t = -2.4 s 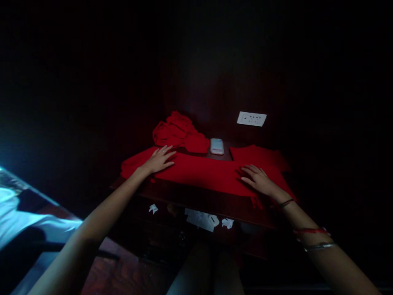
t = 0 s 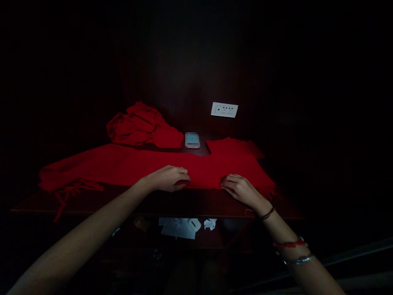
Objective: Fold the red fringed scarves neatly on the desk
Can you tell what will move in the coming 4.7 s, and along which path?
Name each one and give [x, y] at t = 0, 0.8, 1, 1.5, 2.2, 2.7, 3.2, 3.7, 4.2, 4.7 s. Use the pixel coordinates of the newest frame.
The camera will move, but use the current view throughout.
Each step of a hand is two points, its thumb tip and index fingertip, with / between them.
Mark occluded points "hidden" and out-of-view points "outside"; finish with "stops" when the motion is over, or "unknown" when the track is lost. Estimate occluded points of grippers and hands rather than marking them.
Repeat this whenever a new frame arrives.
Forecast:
left hand: [185, 185]/[189, 184] [212, 174]/[220, 169] [227, 181]/[233, 173] [226, 182]/[225, 167] [207, 165]/[200, 158] stops
right hand: [224, 188]/[220, 188] [253, 185]/[246, 183] [261, 186]/[252, 183] [233, 173]/[230, 161] [210, 160]/[208, 152] [248, 161]/[249, 157] [244, 174]/[242, 166] [216, 175]/[214, 165] [270, 172]/[270, 165] [274, 186]/[274, 184]

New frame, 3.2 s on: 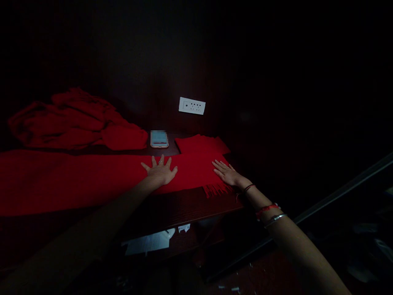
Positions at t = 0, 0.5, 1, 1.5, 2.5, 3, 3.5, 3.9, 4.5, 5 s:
right hand: [214, 171]/[212, 163] [187, 175]/[185, 165] [236, 166]/[236, 159] [239, 177]/[239, 175] [182, 172]/[181, 163] [143, 192]/[136, 185] [146, 195]/[137, 190] [146, 189]/[139, 186] [146, 186]/[145, 188] [148, 198]/[146, 199]

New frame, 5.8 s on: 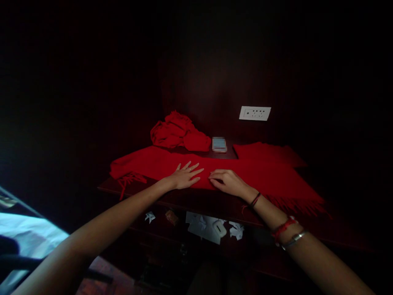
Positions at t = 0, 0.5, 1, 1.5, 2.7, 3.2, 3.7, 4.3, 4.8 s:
long red fringed scarf: [195, 171] [195, 171] [195, 171] [195, 171] [189, 169] [187, 167] [185, 170] [191, 171] [191, 171]
left hand: [199, 179]/[203, 170] [191, 174]/[184, 164] [183, 161]/[181, 156] [189, 173]/[190, 165] [159, 180]/[164, 174] [149, 171]/[157, 169] [158, 177]/[162, 175] [177, 174]/[183, 167] [181, 168]/[183, 161]
right hand: [210, 179]/[205, 179] [204, 177]/[208, 167] [205, 177]/[209, 166] unknown

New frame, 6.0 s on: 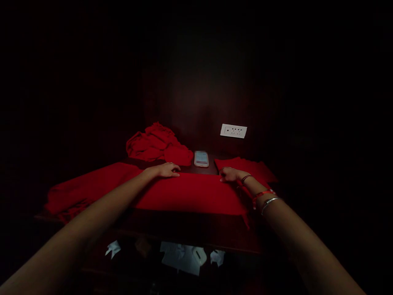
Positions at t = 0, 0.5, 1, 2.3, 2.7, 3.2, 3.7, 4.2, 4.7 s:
long red fringed scarf: [179, 193] [185, 191] [202, 188] [196, 191] [197, 190] [194, 188] [190, 190] stops
left hand: [179, 176]/[180, 172] [179, 177]/[176, 177] [195, 171]/[191, 173] [144, 171]/[144, 165] [164, 180]/[158, 166] [126, 162]/[126, 150] [155, 183]/[154, 175] [167, 184]/[170, 174] [165, 200]/[172, 185]
right hand: [222, 181]/[221, 179] [252, 181]/[249, 180] [278, 164]/[282, 166] unknown

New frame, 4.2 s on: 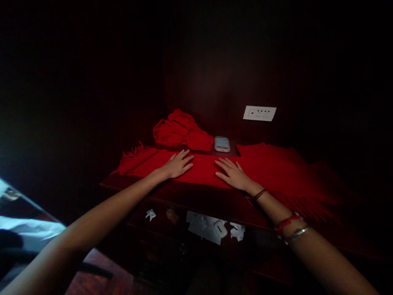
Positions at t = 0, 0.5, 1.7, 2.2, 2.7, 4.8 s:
left hand: [192, 166]/[193, 157] [190, 179]/[196, 167] [176, 174]/[180, 176] [165, 161]/[175, 162] [155, 169]/[169, 169] unknown
right hand: [217, 175]/[215, 163] [216, 180]/[212, 170] [205, 182]/[203, 182] [206, 182]/[205, 183] [205, 183]/[204, 184] [302, 164]/[302, 162]

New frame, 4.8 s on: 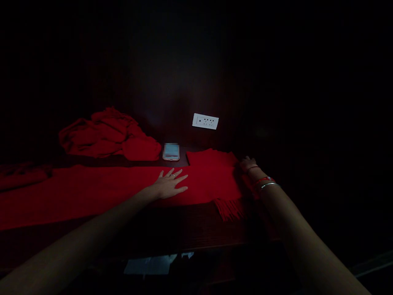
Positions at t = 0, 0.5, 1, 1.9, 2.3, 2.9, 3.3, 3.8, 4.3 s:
long red fringed scarf: [154, 186] [154, 185] [147, 181] [146, 181] [149, 177] [159, 173] [153, 174] [148, 176] [152, 174]
right hand: [238, 167]/[238, 165] [254, 138]/[257, 134] [249, 124]/[250, 122] [197, 165]/[201, 167] [202, 157]/[199, 158] [205, 165]/[207, 157] [190, 182]/[191, 169] [184, 186]/[181, 186] [185, 171]/[192, 163]

